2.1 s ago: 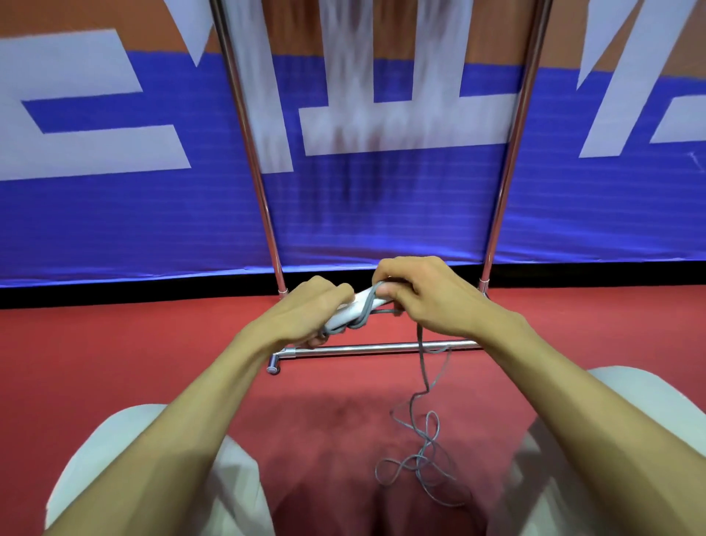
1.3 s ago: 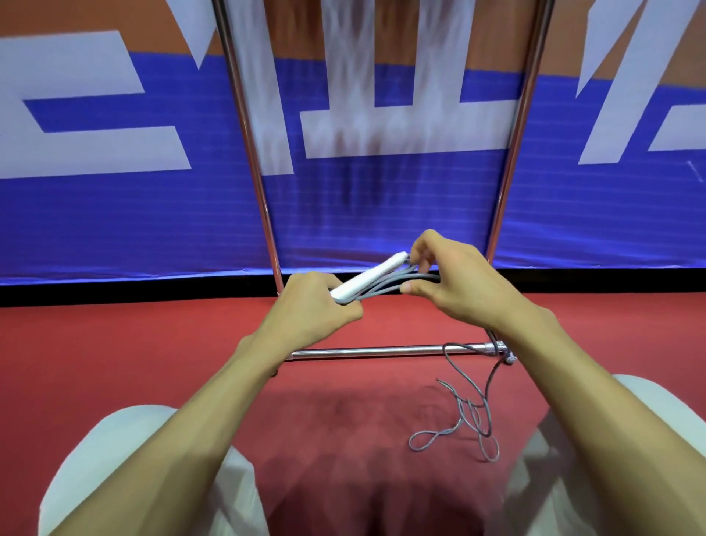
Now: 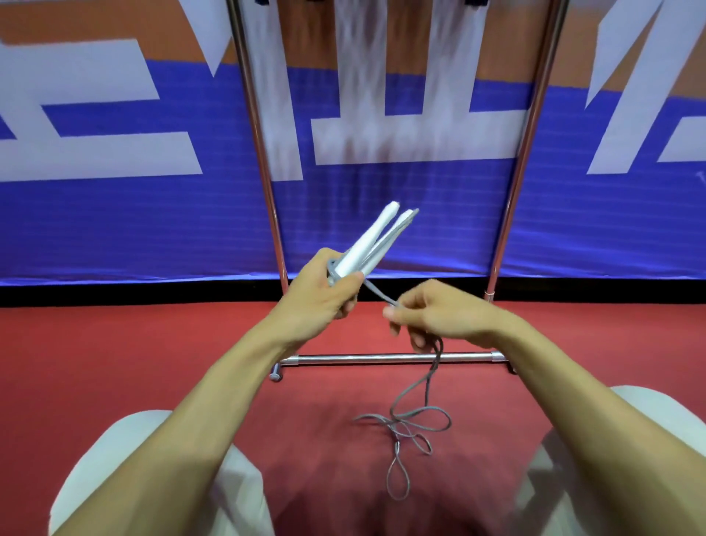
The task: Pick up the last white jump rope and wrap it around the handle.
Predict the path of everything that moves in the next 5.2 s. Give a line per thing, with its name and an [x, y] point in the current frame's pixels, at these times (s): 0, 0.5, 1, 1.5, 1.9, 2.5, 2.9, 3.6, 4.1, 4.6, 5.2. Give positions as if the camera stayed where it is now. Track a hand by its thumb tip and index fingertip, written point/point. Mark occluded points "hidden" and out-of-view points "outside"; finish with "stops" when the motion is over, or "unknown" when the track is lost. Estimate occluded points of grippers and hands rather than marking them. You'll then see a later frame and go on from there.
jump rope with white handles and gray cord: [351, 263] [358, 315] [385, 346] [375, 275] [351, 276] [376, 337] [383, 327] [352, 283] [367, 325] [383, 335] [351, 273]
left hand: [359, 274]/[353, 271] [357, 336]/[353, 319] [400, 368]/[375, 354] [378, 295]/[390, 244] [354, 291]/[339, 282] [363, 354]/[364, 336] [401, 350]/[380, 337] [357, 297]/[347, 285] [354, 342]/[365, 323] [405, 358]/[381, 351] [352, 287]/[358, 281]
right hand: [380, 311]/[394, 335] [392, 317]/[388, 322] [380, 331]/[422, 309] [391, 278]/[387, 301] [397, 337]/[407, 345] [395, 312]/[421, 299] [400, 299]/[413, 296] [399, 337]/[421, 347] [403, 311]/[392, 313] [399, 299]/[413, 300] [385, 326]/[405, 340]

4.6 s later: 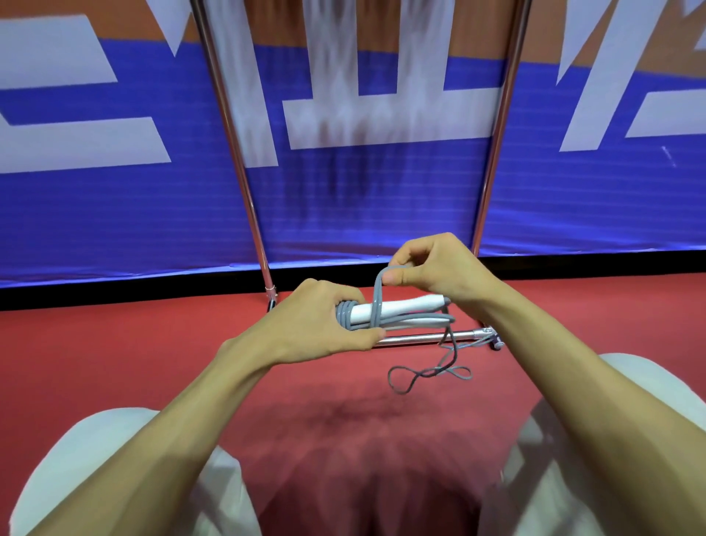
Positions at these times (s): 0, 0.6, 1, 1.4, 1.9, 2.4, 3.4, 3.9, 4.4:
jump rope with white handles and gray cord: [362, 315] [327, 255] [326, 279] [355, 323] [347, 276] [313, 261] [343, 324] [333, 256] [308, 262]
left hand: [384, 337]/[360, 331] [330, 269]/[335, 263] [326, 296]/[318, 279] [375, 351]/[353, 330] [355, 283]/[362, 239] [325, 267]/[314, 260] [360, 340]/[339, 326] [337, 254]/[347, 228] [320, 269]/[302, 256]
right hand: [377, 278]/[391, 279] [364, 307]/[385, 320] [379, 305]/[384, 310] [373, 277]/[378, 270] [372, 277]/[377, 301] [373, 330]/[389, 332] [379, 283]/[375, 275] [367, 296]/[372, 293] [378, 322]/[368, 318]

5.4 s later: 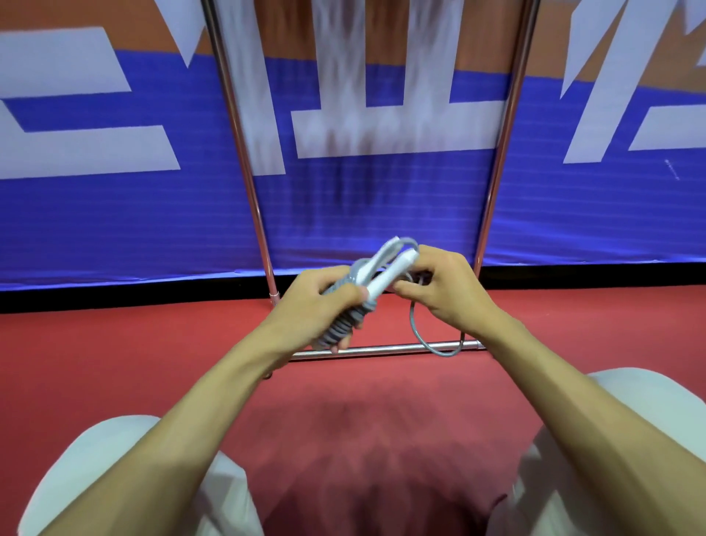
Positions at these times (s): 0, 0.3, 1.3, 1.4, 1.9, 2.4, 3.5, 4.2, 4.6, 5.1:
jump rope with white handles and gray cord: [359, 287] [324, 271] [317, 273] [318, 275] [334, 286] [338, 292] [289, 260] [366, 336] [347, 290] [322, 279]
left hand: [369, 296]/[369, 305] [323, 253]/[335, 236] [328, 278]/[322, 275] [332, 281]/[321, 278] [339, 273]/[338, 290] [345, 272]/[345, 292] [305, 251]/[300, 254] [396, 366]/[371, 344] [361, 297]/[359, 309] [332, 255]/[338, 268]
right hand: [389, 283]/[395, 282] [365, 306]/[362, 284] [431, 318]/[432, 322] [442, 305]/[421, 300] [408, 293]/[391, 240] [353, 296]/[348, 297] [378, 341]/[360, 334] [377, 272]/[378, 270] [379, 279]/[387, 293] [360, 328]/[377, 322]

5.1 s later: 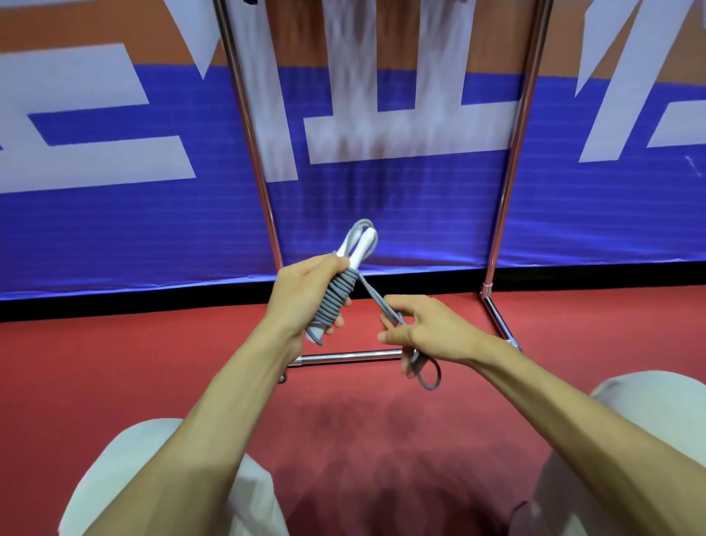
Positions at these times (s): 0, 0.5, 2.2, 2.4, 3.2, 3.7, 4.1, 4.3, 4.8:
jump rope with white handles and gray cord: [341, 284] [275, 259] [377, 333] [382, 328] [340, 272] [350, 290] [361, 313] [364, 318] [354, 305]
left hand: [350, 260]/[357, 273] [279, 238]/[283, 251] unknown
right hand: [379, 333]/[397, 326] [370, 335]/[376, 354] [392, 267]/[385, 277] [393, 269]/[389, 274] [387, 299]/[388, 317] [415, 269]/[367, 274] [402, 241]/[399, 251] [408, 233]/[393, 238] [399, 245]/[399, 233]

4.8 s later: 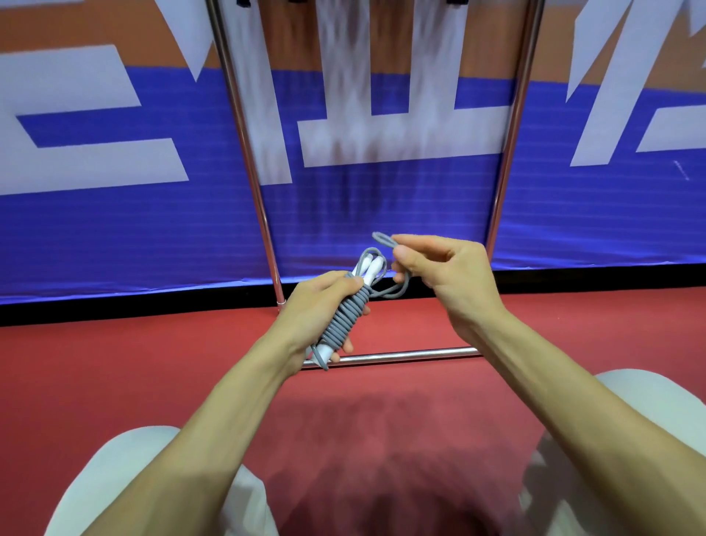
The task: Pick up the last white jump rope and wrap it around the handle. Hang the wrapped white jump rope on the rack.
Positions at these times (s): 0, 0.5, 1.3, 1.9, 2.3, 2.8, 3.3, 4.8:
jump rope with white handles and gray cord: [347, 309] [350, 299] [352, 303] [353, 301] [367, 316] [379, 326] [416, 263] outside
left hand: [365, 279]/[373, 283] [373, 279]/[372, 288] [360, 256]/[366, 298] [363, 264]/[367, 271] [375, 290]/[364, 305] [387, 287]/[387, 325] [378, 148]/[402, 183] outside
right hand: [393, 249]/[392, 236] [386, 269]/[388, 267] [380, 268]/[389, 272] [391, 263]/[390, 258] [392, 274]/[390, 282] [425, 217]/[417, 229] [405, 129]/[401, 139] outside

